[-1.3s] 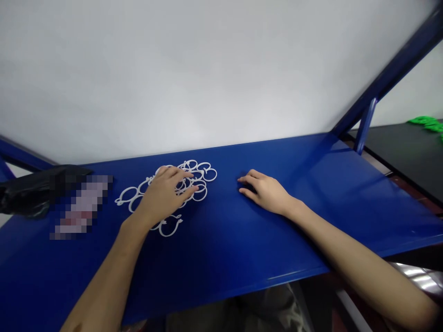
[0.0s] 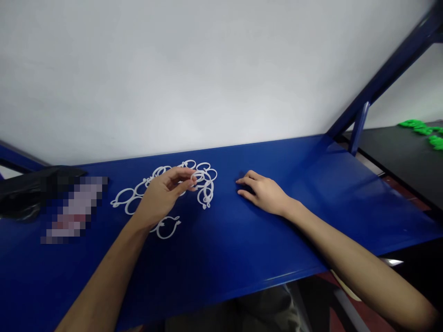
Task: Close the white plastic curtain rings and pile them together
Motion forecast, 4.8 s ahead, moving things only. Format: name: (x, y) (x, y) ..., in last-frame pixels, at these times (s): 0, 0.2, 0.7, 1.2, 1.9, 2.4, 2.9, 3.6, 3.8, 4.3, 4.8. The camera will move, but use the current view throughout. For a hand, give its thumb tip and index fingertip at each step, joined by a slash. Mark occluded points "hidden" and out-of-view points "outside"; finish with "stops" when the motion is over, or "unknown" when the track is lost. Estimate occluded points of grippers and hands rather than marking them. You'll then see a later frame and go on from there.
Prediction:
white plastic curtain ring: (197, 178) (194, 179) (176, 182) (207, 197) (230, 197) (232, 202) (229, 212) (248, 183) (273, 174) stops
left hand: (195, 180)/(195, 175) (195, 179)/(190, 175) (189, 174)/(183, 173) (204, 186)/(213, 184) (219, 199)/(229, 191) (224, 197)/(222, 200) (228, 202)/(227, 199) (222, 195)/(217, 180) (218, 195)/(218, 187) (233, 207)/(234, 208) (226, 200)/(229, 194)
right hand: (240, 192)/(236, 183) (240, 191)/(237, 183) (240, 191)/(236, 183) (231, 202)/(228, 190) (236, 193)/(230, 185) (228, 213)/(225, 203) (231, 206)/(226, 206) (253, 178)/(242, 175) (276, 168)/(271, 163) (234, 193)/(233, 193) (236, 192)/(232, 193)

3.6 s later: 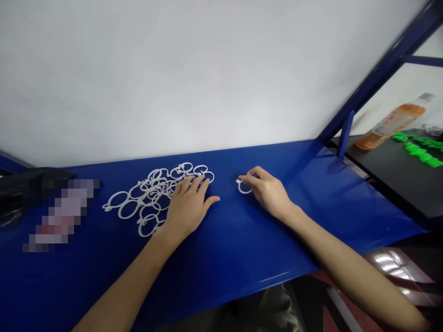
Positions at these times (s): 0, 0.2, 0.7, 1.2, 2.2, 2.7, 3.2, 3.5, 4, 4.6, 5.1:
white plastic curtain ring: (244, 185) (268, 177) stops
white plastic curtain ring: hidden hidden (229, 201) (232, 204) (229, 214) (267, 169) stops
white plastic curtain ring: hidden hidden hidden (213, 190) (213, 190) (213, 190) (226, 197) (230, 204) (230, 211) (266, 162) (271, 167)
left hand: (219, 197)/(214, 183) (215, 198)/(215, 189) (231, 209)/(231, 210) (223, 202)/(226, 196) (223, 203)/(223, 208) (214, 198)/(211, 191) (221, 204)/(222, 201) (223, 207)/(228, 201) (219, 202)/(224, 197) (202, 196)/(200, 190) (186, 195)/(195, 187)
right hand: (249, 180)/(239, 178) (271, 171)/(266, 166) (232, 195)/(230, 195) (233, 195)/(229, 196) (231, 210)/(225, 212) (273, 166)/(268, 163) (242, 184)/(240, 176) (231, 200)/(225, 195) (230, 206)/(227, 209) (269, 159)/(267, 159) (274, 165)/(273, 167)

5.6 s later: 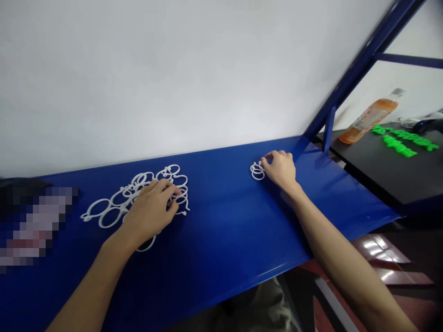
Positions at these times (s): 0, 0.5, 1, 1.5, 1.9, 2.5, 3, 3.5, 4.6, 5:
white plastic curtain ring: (180, 205) (208, 196) (211, 215) (213, 214) (218, 203) (269, 170) stops
white plastic curtain ring: hidden (183, 183) (183, 183) (183, 183) (183, 183) (184, 186) (196, 185) (215, 200) (216, 204) (217, 214)
left hand: (175, 198)/(179, 194) (201, 205)/(205, 205) (203, 202)/(203, 205) (203, 204)/(207, 208) (204, 203)/(203, 197) (185, 193)/(185, 193) (193, 195)/(196, 191) (208, 209)/(210, 197) (209, 204)/(201, 209) (209, 210)/(209, 211)
right hand: (264, 158)/(266, 158) (216, 198)/(213, 187) (213, 210)/(210, 210) (214, 207)/(211, 208) (219, 194)/(215, 196) (273, 167)/(272, 167) (260, 156)/(259, 154) (219, 195)/(215, 194) (217, 200)/(212, 198) (214, 208)/(212, 207)

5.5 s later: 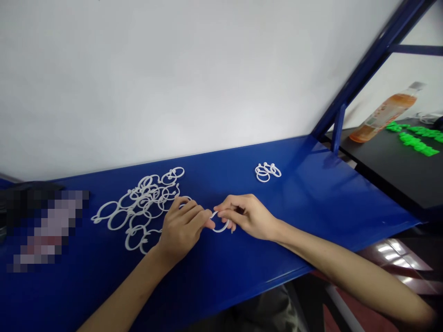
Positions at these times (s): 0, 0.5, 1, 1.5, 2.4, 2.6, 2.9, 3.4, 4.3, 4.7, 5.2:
white plastic curtain ring: (219, 221) (257, 165) (271, 164) (270, 166) (270, 166) (270, 166) (270, 166) (270, 166) hidden hidden hidden
white plastic curtain ring: hidden hidden (184, 205) (184, 208) (209, 213) (215, 208) (215, 221) (216, 227) (262, 164) stops
white plastic curtain ring: hidden hidden hidden hidden (199, 222) (195, 220) (195, 220) (195, 220) (195, 220) (195, 221) (197, 202)
left hand: (211, 213)/(212, 219) (201, 203)/(199, 196) (178, 200)/(187, 193) (189, 202)/(194, 199) (208, 205)/(204, 206) (204, 202)/(208, 199) (211, 207)/(206, 210) (211, 211)/(207, 219) (200, 205)/(201, 202) (191, 215)/(207, 210) (192, 197)/(190, 196)
right hand: (219, 213)/(217, 215) (258, 157)/(253, 156) (269, 160)/(268, 161) (277, 151)/(275, 151) (210, 210)/(208, 204) (216, 201)/(216, 203) (213, 213)/(210, 215) (215, 220)/(217, 224) (258, 159)/(258, 160) (259, 150)/(254, 153) (204, 206)/(208, 201)

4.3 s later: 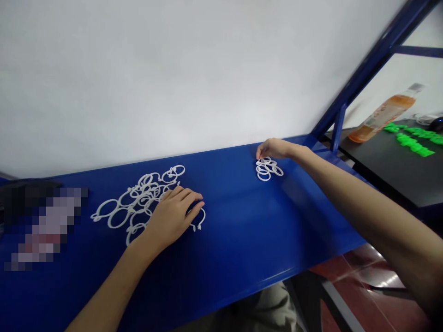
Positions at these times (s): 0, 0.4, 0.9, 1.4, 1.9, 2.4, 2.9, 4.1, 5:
white plastic curtain ring: (197, 219) (197, 219) (200, 200) (216, 209) (217, 212) (226, 215) (277, 183) (275, 179) (275, 179)
white plastic curtain ring: hidden hidden hidden hidden hidden hidden hidden (195, 205) (209, 203)
left hand: (202, 203)/(203, 200) (193, 213)/(208, 209) (194, 195)/(192, 195) (212, 203)/(210, 196) (210, 204)/(209, 203) (214, 208)/(213, 213) (189, 194)/(181, 184) (191, 196)/(189, 186) (203, 198)/(199, 197)
right hand: (259, 158)/(258, 159) (260, 148)/(255, 152) (206, 204)/(209, 199) (221, 202)/(212, 200) (220, 208)/(211, 206) (232, 226)/(225, 221) (275, 189)/(272, 189) (199, 206)/(199, 194) (213, 199)/(208, 195)

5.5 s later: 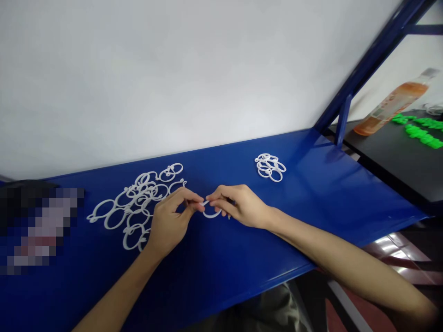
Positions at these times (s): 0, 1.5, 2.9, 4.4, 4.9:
white plastic curtain ring: (177, 189) (214, 199) (215, 212) hidden hidden
left hand: (201, 199)/(201, 203) (219, 208)/(218, 213) (212, 198)/(211, 201) (181, 184)/(174, 174) (187, 187)/(191, 184)
right hand: (212, 202)/(207, 205) (221, 203)/(221, 199) (227, 222)/(222, 221) (231, 202)/(229, 194) (231, 200)/(226, 192)

